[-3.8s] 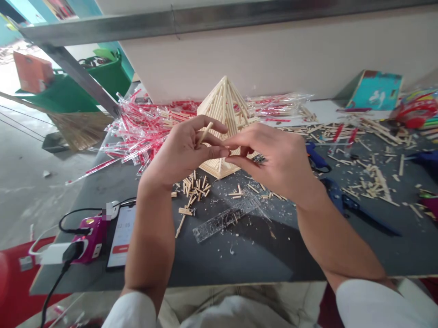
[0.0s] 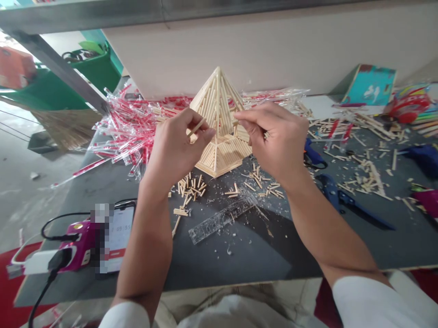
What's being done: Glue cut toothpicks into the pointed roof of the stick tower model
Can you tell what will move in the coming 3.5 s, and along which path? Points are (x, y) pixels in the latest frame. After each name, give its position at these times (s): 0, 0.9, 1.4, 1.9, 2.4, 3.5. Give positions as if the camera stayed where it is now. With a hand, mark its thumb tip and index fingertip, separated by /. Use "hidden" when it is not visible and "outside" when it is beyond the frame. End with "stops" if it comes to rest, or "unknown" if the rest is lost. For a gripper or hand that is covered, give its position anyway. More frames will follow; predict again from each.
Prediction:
thin wooden stick: (196, 127) (189, 123) (189, 126) hidden hidden hidden
left hand: (210, 132)/(206, 133) (203, 130)/(199, 133) (203, 131)/(200, 133) (194, 122)/(198, 132) (190, 123)/(192, 133) (208, 127)/(218, 132)
right hand: (246, 118)/(231, 119) (240, 126)/(239, 133) (240, 126)/(240, 133) (257, 116)/(252, 118) (263, 127)/(260, 113) (254, 131)/(258, 126)

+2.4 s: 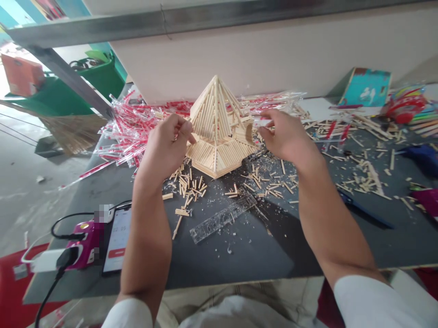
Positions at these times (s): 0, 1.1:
left hand: (190, 126)/(192, 136) (207, 131)/(216, 135)
right hand: (260, 130)/(257, 116) (250, 134)/(254, 129)

